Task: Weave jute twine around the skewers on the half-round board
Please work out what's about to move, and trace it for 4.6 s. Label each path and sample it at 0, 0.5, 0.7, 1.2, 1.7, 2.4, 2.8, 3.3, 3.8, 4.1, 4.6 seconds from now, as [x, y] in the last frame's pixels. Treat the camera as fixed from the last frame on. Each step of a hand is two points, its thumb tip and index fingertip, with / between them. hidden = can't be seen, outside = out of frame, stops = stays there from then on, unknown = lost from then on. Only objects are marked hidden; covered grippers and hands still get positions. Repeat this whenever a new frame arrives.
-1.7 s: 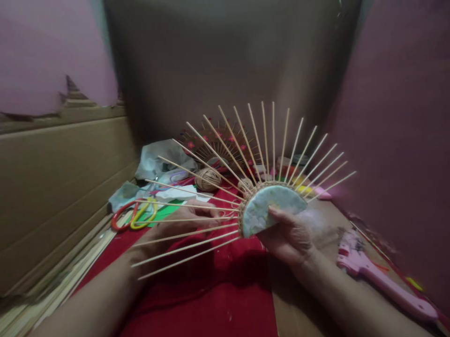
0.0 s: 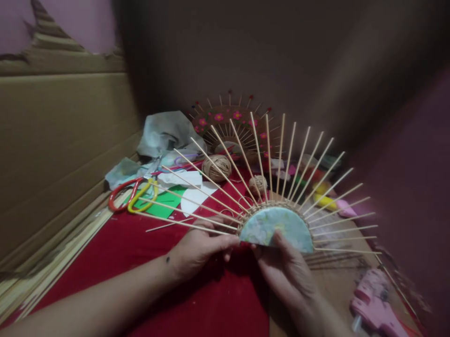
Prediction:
left hand: [241, 238]/[247, 232] [234, 229]/[225, 242] [233, 227]/[220, 240] [232, 226]/[222, 237] [232, 226]/[222, 236] [232, 225]/[225, 233] [232, 225]/[224, 233] [233, 225]/[234, 225] [234, 226]/[235, 226] [235, 225]/[230, 232] [236, 224]/[227, 234]
right hand: [274, 228]/[266, 224] [274, 240]/[273, 225] [283, 241]/[280, 220] [282, 230]/[277, 212] [281, 230]/[276, 215] [280, 232]/[278, 220] [281, 232]/[281, 223] [281, 233]/[279, 224] [282, 232]/[281, 223] [282, 232]/[279, 221] [286, 234]/[278, 215]

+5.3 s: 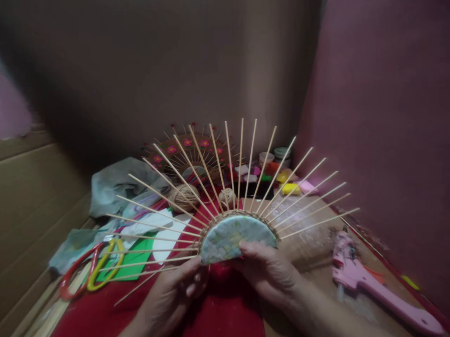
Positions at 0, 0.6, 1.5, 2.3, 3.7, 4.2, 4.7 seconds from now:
left hand: [203, 257]/[198, 273] [206, 259]/[202, 280] [201, 259]/[200, 277] [204, 259]/[201, 276] [202, 260]/[200, 280] [200, 261]/[200, 286] [200, 261]/[199, 284]
right hand: [242, 248]/[233, 239] [241, 250]/[234, 235] [242, 255]/[231, 231] [242, 255]/[230, 232] [258, 220]/[249, 216] [257, 221]/[247, 213] [257, 221]/[247, 213]

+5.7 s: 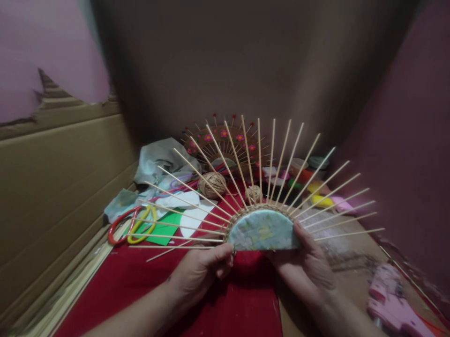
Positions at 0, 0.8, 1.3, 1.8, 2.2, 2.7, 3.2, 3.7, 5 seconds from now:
half-round board with skewers: [262, 227] [263, 226] [262, 226] [264, 226] [265, 228] [266, 228] [266, 228] [268, 229] [279, 234]
jute twine strand: [233, 253] [233, 252] [232, 254] [234, 253] [234, 254] [235, 255] [235, 255] [236, 256] [238, 244]
left hand: [231, 244]/[229, 263] [233, 245]/[227, 262] [233, 245]/[228, 263] [234, 244]/[232, 265] [234, 245]/[235, 267] [235, 246]/[237, 267] [235, 247]/[238, 268] [236, 250]/[240, 269] [243, 264]/[245, 274]
right hand: [294, 222]/[280, 214] [295, 221]/[282, 216] [294, 220]/[282, 216] [296, 222]/[284, 215] [290, 227]/[279, 218] [286, 231]/[276, 222] [284, 233]/[277, 225] [283, 235]/[276, 227] [294, 226]/[288, 221]

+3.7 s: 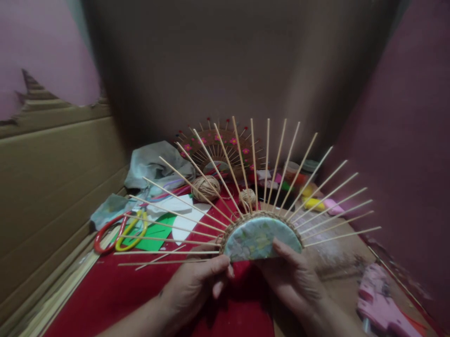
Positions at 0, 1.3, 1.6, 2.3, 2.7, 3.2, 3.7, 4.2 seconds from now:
half-round board with skewers: [260, 234] [271, 239] [273, 235] [278, 231] [273, 239] [269, 253] [265, 268] [261, 275]
jute twine strand: [229, 263] [230, 251] [218, 242] [193, 224] [186, 215] [183, 210] [183, 205] hidden
left hand: [229, 257]/[233, 276] [235, 271]/[237, 281] unknown
right hand: [275, 240]/[269, 232] [285, 231]/[280, 226] [286, 228]/[280, 221] [288, 227]/[283, 216] [279, 233]/[278, 222] [277, 243]/[272, 229] [272, 254]/[269, 242] [271, 260]/[263, 251]

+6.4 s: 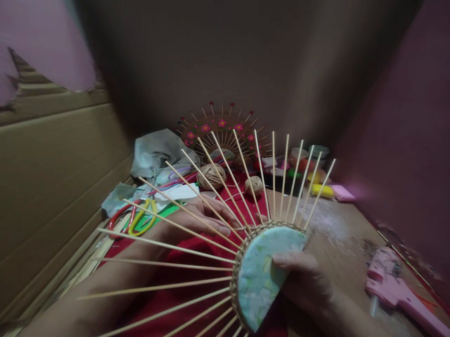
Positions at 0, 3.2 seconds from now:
jute twine strand: [238, 228] [222, 226]
left hand: [227, 235]/[235, 227] [203, 219]/[197, 219]
right hand: [276, 259]/[267, 251] [276, 243]/[270, 235]

